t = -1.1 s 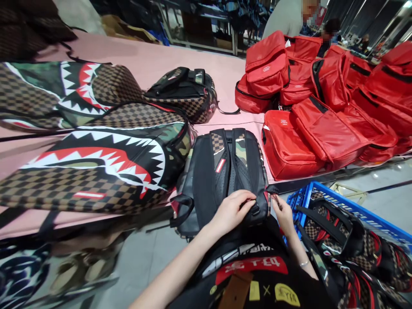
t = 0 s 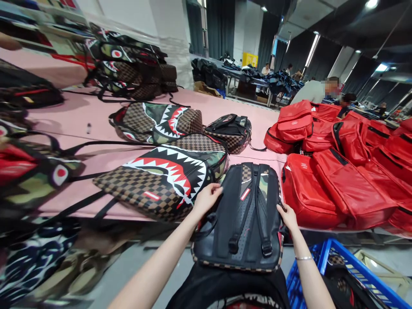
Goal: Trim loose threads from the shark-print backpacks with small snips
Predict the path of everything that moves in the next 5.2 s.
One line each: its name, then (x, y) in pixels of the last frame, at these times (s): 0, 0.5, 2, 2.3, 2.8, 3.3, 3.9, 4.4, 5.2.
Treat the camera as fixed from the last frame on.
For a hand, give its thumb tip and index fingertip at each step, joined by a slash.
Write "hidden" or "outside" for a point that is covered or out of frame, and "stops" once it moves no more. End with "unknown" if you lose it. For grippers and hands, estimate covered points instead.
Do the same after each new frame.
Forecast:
black-backed checkered shark backpack: (241, 215) (244, 223) (237, 233) (235, 234) (234, 235) (235, 235) (236, 232) (237, 231) (239, 230)
small thread snips: (283, 205) (291, 208) (278, 208) (258, 206) (262, 209) (258, 220) (260, 209) (259, 207) (259, 211)
left hand: (225, 189)/(222, 188) (254, 176)/(250, 178) (247, 214)/(243, 200) (246, 218)/(242, 206) (246, 211)/(251, 200) (242, 213)/(244, 213) (243, 212)/(244, 213) stops
right hand: (278, 206)/(278, 203) (286, 204)/(284, 202) (264, 208)/(265, 218) (258, 206)/(253, 210) (255, 210)/(257, 216) (258, 217)/(256, 216) (265, 214)/(263, 204) (263, 211)/(263, 204) (264, 215)/(263, 209)

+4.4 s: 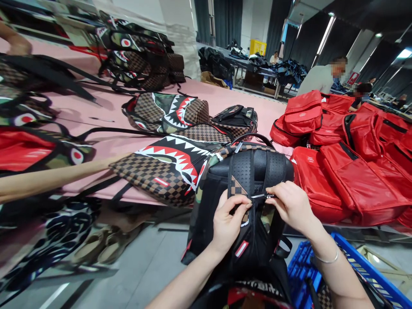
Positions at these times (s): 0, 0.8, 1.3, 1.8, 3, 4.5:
black-backed checkered shark backpack: (239, 219) (242, 218) (242, 218) (243, 222) (237, 225) (236, 229)
small thread snips: (263, 197) (262, 201) (264, 196) (262, 193) (253, 194) (252, 176)
left hand: (247, 203)/(249, 204) (247, 203)/(249, 205) (251, 209)/(241, 199) (244, 216)/(233, 198) (228, 170)/(229, 163) (237, 187)/(226, 178)
right hand: (266, 201)/(266, 195) (267, 205)/(266, 199) (258, 201)/(258, 193) (252, 193)/(255, 201) (246, 193)/(254, 199) (255, 180)/(256, 180)

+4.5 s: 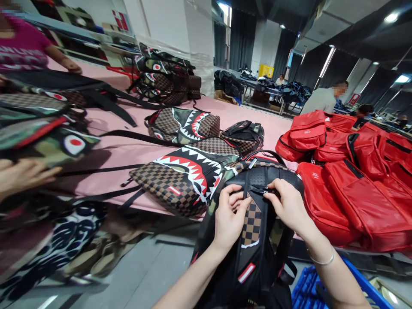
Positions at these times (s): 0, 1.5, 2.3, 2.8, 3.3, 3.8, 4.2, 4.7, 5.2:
black-backed checkered shark backpack: (248, 240) (256, 231) (249, 225) (247, 225) (248, 222) (251, 220) (252, 219) stops
small thread snips: (264, 189) (308, 199) (291, 204) (289, 188) (283, 193) (282, 190) (295, 193) (292, 197) (296, 204)
left hand: (250, 199)/(240, 190) (241, 179)/(239, 171) (272, 180)/(264, 185) (271, 194)/(271, 200) (270, 174)/(262, 181) (272, 172)/(263, 179) (281, 202)/(285, 190) (287, 200)/(284, 201) (288, 202)/(281, 204)
right hand: (266, 193)/(268, 193) (294, 204)/(295, 190) (285, 207)/(281, 196) (288, 193)/(283, 187) (279, 197)/(279, 196) (284, 193)/(282, 196) (302, 197)/(289, 196) (298, 199)/(285, 196) (291, 206)/(286, 198)

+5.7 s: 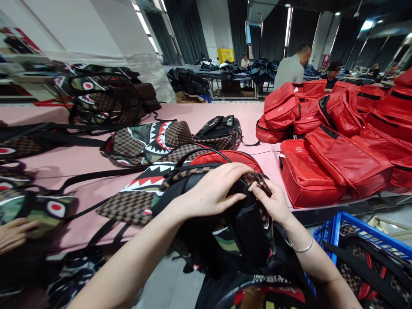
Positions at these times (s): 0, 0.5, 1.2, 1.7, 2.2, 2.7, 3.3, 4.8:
black-backed checkered shark backpack: (220, 217) (217, 214) (213, 213) stops
small thread snips: (264, 186) (280, 204) (259, 221) (258, 196) (252, 197) (251, 193) (248, 197) (260, 192)
left hand: (245, 193)/(252, 173) (245, 188)/(244, 178) (249, 192)/(252, 191) (234, 188)/(232, 190) (235, 187)/(231, 189) (232, 187)/(230, 193) (230, 183)/(230, 189) (244, 199)/(244, 193)
right hand: (253, 191)/(251, 192) (268, 206)/(263, 212) (246, 224)/(241, 232) (256, 203)/(258, 190) (251, 202)/(248, 195) (256, 198)/(251, 193) (249, 201)/(247, 194) (249, 194)/(251, 198)

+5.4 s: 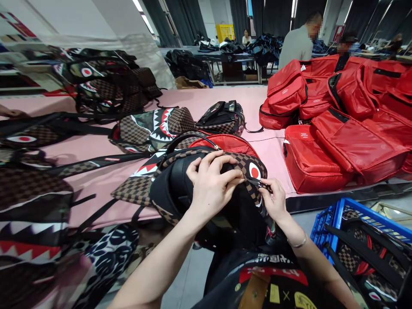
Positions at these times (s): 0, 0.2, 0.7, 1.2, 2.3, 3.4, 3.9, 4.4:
black-backed checkered shark backpack: (214, 195) (214, 194) (214, 193) (219, 191) (213, 207) (204, 198) (208, 198) hidden
small thread snips: (257, 183) (254, 184) (254, 183) (268, 179) (273, 158) hidden (266, 224) (274, 207)
left hand: (241, 176)/(242, 177) (242, 175)/(243, 177) (242, 175)/(243, 176) (237, 154)/(236, 155) (250, 176)/(253, 175) (167, 156)/(185, 161) unknown
right hand: (262, 187)/(261, 182) (258, 190)/(257, 184) (258, 187)/(257, 183) (269, 179)/(266, 178) (263, 158)/(263, 161) (273, 196)/(261, 178) (256, 223)/(249, 228) (262, 200)/(246, 196)

